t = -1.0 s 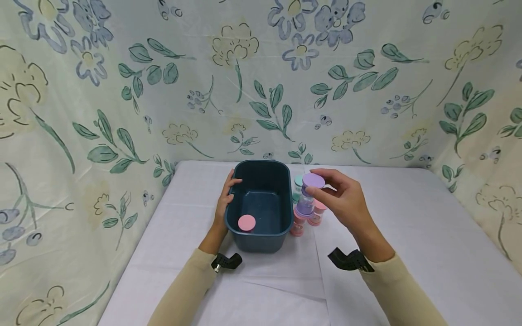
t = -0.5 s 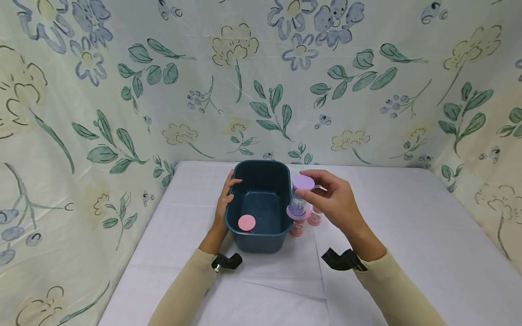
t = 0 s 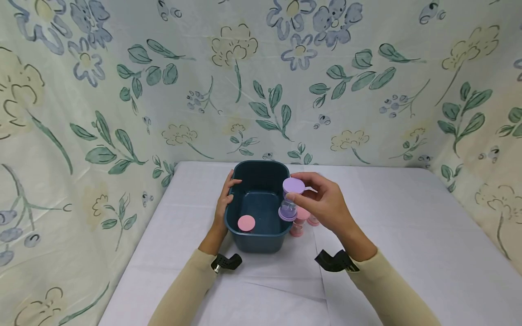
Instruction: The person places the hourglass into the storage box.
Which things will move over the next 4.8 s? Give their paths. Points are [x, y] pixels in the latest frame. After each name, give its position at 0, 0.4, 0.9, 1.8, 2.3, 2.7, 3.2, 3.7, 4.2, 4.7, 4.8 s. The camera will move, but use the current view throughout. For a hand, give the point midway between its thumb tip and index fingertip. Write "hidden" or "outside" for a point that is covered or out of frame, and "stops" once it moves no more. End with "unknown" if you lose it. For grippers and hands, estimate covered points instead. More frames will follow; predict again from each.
purple hourglass: [290, 200] [283, 203] [278, 209] [271, 216] [269, 218] [268, 219] stops
right hand: [295, 187] [287, 191] [282, 197] [273, 206] [269, 210] [266, 215] [264, 218] stops

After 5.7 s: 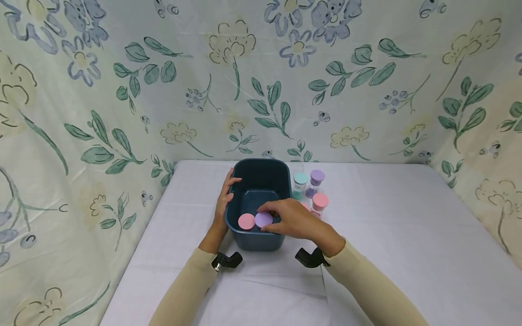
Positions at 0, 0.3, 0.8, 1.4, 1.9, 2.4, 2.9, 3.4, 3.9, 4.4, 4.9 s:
right hand: [264, 223] [264, 224] [265, 225] [265, 225] [264, 226] [265, 227] [265, 226] [265, 223] [266, 221] [267, 217] [278, 209]

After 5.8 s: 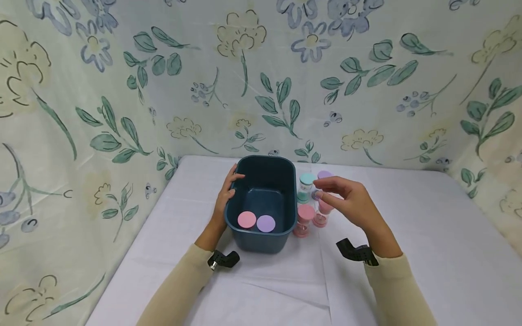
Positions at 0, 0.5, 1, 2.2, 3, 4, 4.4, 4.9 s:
right hand: [321, 191] [332, 188] [333, 195] [329, 204] [329, 207] [328, 205] [329, 201] [334, 197]

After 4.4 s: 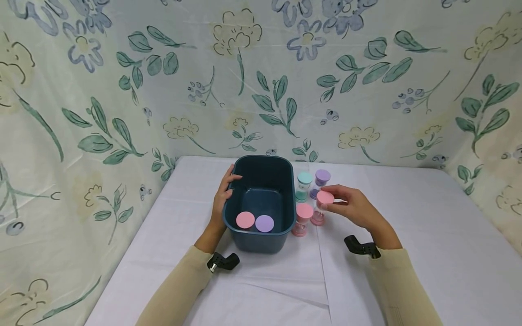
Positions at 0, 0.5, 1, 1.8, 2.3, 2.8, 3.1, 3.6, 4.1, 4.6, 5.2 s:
pink hourglass: [321, 208] [325, 204] [326, 202] [324, 197] [326, 194] [328, 190] [328, 189] [329, 186] [329, 183] [326, 181] [323, 181]
right hand: [326, 199] [330, 194] [330, 192] [331, 186] [335, 182] [338, 179] [338, 178] [342, 175] [343, 172] [341, 172] [339, 173]

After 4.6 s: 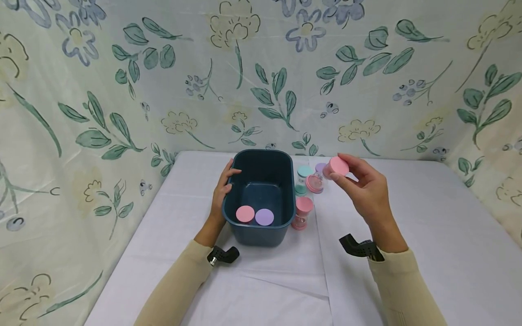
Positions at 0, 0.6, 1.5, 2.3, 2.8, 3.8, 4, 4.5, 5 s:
pink hourglass: [326, 175] [323, 174] [321, 170] [303, 170] [290, 171] [273, 175] [268, 177] [257, 180] [252, 184]
right hand: [341, 165] [339, 166] [334, 159] [318, 159] [303, 162] [282, 163] [277, 166] [263, 170] [255, 174]

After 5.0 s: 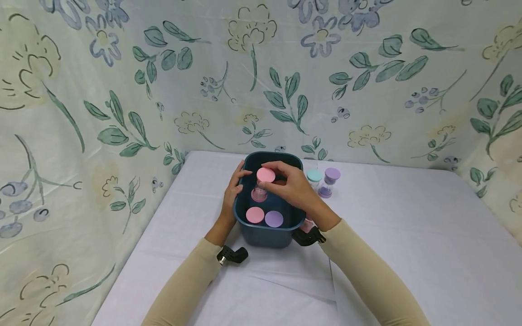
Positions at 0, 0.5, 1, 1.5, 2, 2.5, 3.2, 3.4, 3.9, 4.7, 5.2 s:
pink hourglass: [263, 185] [264, 190] [265, 195] [265, 196] [265, 199] [264, 202] stops
right hand: [266, 175] [266, 181] [264, 187] [265, 191] [264, 195] [263, 199] stops

